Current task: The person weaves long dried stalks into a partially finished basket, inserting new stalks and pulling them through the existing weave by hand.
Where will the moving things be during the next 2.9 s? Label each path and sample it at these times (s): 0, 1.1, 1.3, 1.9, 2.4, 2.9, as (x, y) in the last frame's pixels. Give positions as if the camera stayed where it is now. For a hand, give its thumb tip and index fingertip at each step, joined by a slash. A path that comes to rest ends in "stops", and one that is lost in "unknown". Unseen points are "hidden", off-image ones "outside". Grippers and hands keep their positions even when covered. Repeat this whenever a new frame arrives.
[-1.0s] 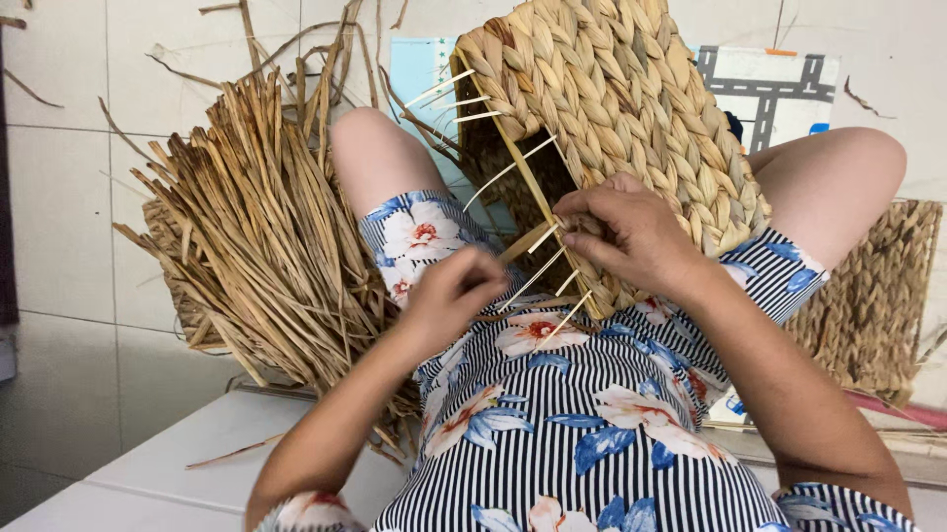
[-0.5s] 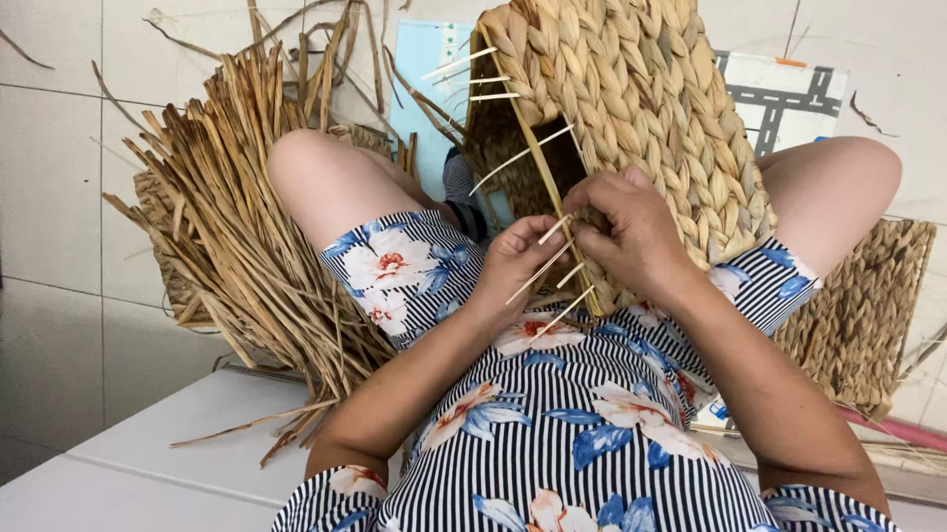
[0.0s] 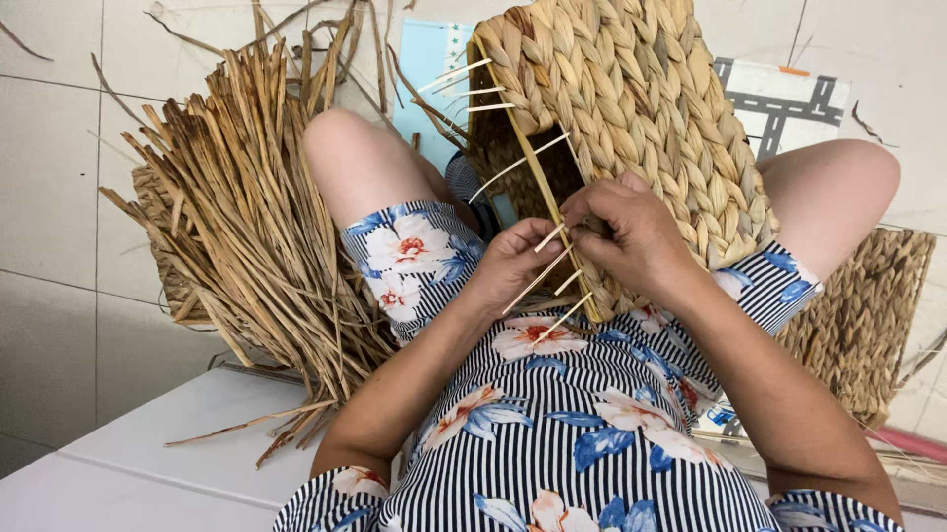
long flat dried stalk: (571, 231) (579, 221) (602, 228) (575, 170) (691, 191) (747, 211)
left hand: (556, 246)/(558, 235) (559, 225)/(562, 220) (561, 222)/(565, 224) (564, 217)/(556, 227) (561, 218)/(566, 217) (563, 217)/(559, 229)
right hand: (577, 238)/(577, 220) (587, 249)/(589, 234) (622, 220)/(622, 211) (562, 237)/(564, 224) (565, 196)/(569, 211) (729, 214)/(722, 198)

